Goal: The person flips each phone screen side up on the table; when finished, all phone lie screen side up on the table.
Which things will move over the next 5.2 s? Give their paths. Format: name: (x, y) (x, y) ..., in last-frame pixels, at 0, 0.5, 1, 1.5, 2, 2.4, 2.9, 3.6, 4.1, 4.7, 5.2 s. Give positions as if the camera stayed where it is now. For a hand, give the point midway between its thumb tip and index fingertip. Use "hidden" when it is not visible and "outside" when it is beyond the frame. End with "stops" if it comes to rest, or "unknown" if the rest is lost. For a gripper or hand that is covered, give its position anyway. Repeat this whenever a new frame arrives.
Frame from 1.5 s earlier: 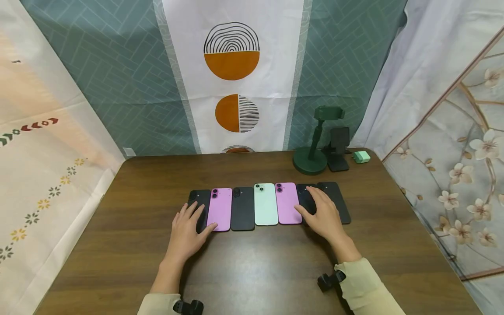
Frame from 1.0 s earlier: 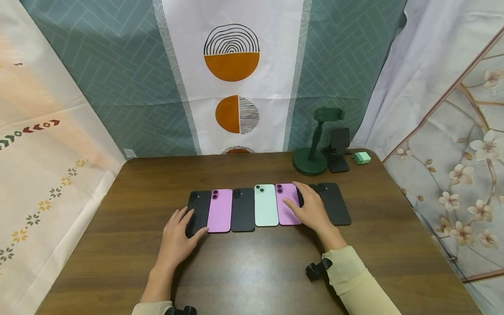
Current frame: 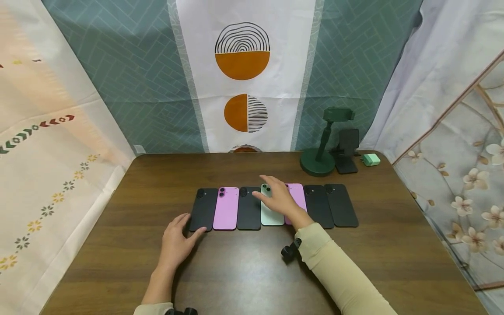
right hand: (255, 185) (238, 186) (222, 191) (215, 193) (211, 195) (210, 194) (208, 194) (206, 195) stops

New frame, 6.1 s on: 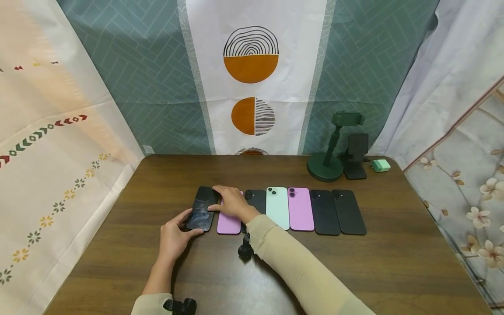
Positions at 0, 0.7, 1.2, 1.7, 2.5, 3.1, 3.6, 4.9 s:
left hand: (195, 221) (196, 222) (211, 220) (220, 220) (229, 226) (230, 224) stops
right hand: (207, 198) (208, 197) (214, 190) (229, 189) (235, 193) stops

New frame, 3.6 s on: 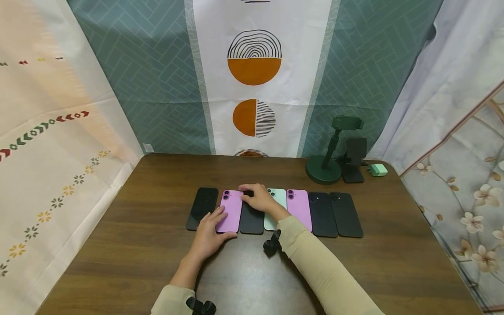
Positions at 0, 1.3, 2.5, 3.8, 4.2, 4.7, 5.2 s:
left hand: (229, 225) (230, 221) (228, 214) (219, 218) (219, 220) (233, 217) (251, 221)
right hand: (237, 192) (235, 193) (232, 194) (231, 194) (232, 194) (240, 188) (254, 192)

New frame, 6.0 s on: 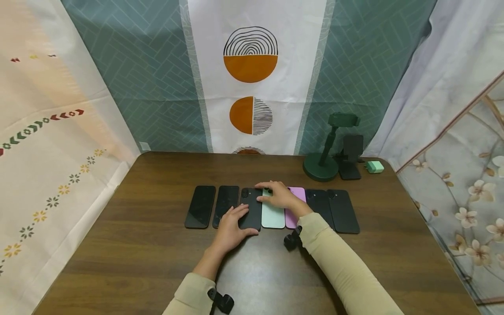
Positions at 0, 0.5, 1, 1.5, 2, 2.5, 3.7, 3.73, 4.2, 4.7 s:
left hand: (251, 220) (251, 219) (251, 218) (254, 215) (252, 210) (247, 209) (244, 218) (244, 218) (247, 215) (263, 215)
right hand: (253, 192) (255, 193) (256, 193) (256, 189) (252, 189) (251, 191) (251, 193) (251, 193) (255, 189) (269, 185)

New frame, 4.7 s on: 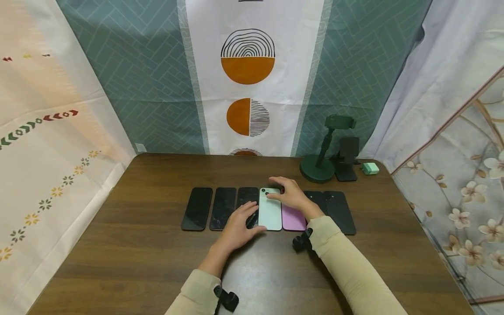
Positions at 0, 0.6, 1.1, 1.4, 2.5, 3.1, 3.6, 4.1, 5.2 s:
left hand: (260, 217) (273, 219) (276, 221) (276, 219) (274, 217) (275, 215) (275, 214) (272, 213) (266, 211)

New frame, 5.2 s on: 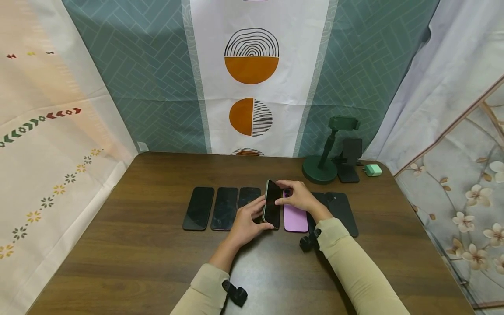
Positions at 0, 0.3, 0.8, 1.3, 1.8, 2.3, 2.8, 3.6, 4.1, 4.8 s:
left hand: (268, 212) (268, 215) (268, 218) (271, 219) (287, 221) (296, 221) (303, 223) (302, 220) (302, 219) (297, 217)
right hand: (273, 192) (273, 193) (272, 194) (276, 191) (292, 192) (299, 195) (298, 195) (303, 193) (303, 196) (295, 194)

